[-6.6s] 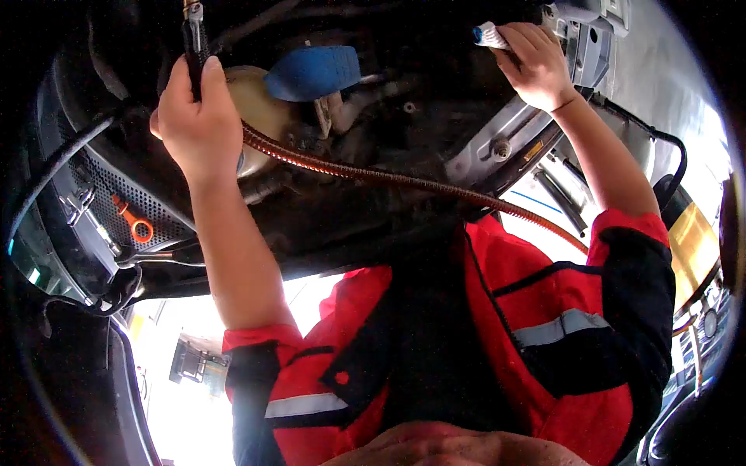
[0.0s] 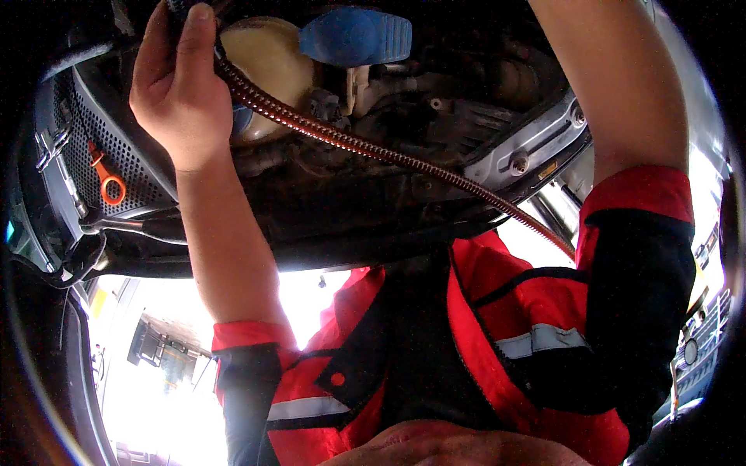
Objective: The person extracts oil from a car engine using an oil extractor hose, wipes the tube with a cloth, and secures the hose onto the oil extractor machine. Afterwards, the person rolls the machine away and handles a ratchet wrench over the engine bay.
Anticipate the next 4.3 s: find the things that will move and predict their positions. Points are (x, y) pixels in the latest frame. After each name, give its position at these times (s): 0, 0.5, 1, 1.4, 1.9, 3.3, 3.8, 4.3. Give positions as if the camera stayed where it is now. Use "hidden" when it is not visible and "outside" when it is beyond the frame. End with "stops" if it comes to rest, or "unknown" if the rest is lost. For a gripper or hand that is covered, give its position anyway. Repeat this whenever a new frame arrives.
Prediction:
oil extractor hose with handle and suction tube: hidden hidden (155, 223) (204, 282) (189, 150) (174, 336) (197, 318) (226, 298)

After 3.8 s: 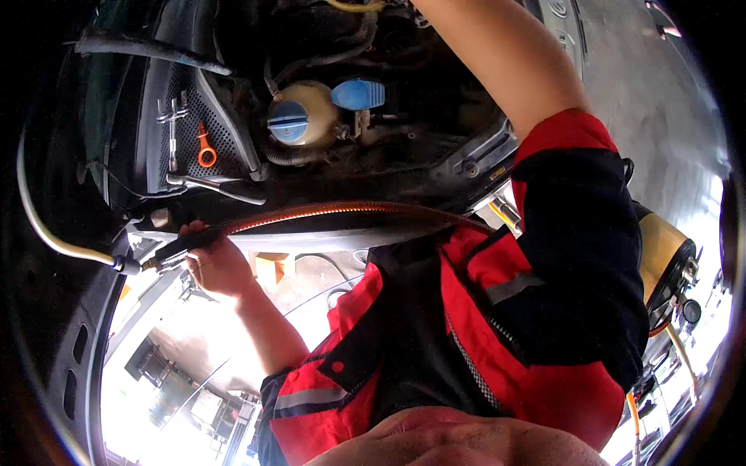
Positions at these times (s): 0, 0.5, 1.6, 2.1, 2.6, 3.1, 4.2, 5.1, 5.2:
oil extractor hose with handle and suction tube: (262, 197) (282, 189) (297, 134) (296, 114) stops
white and blue cloth: (372, 6) (413, 9) hidden hidden hidden hidden hidden hidden hidden

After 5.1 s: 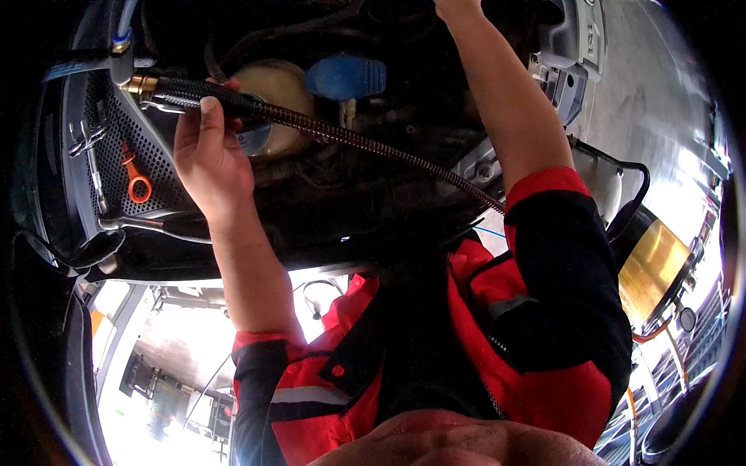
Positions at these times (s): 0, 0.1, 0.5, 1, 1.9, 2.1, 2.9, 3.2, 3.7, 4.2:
white and blue cloth: hidden hidden hidden hidden outside outside hidden hidden hidden (422, 1)

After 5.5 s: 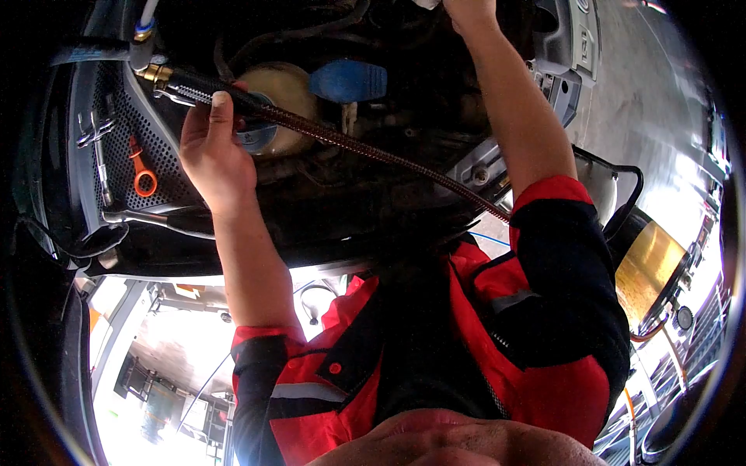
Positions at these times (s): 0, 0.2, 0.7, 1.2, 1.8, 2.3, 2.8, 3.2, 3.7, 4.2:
white and blue cloth: (427, 3) hidden hidden hidden hidden (417, 5) (428, 5) outside outside (422, 0)

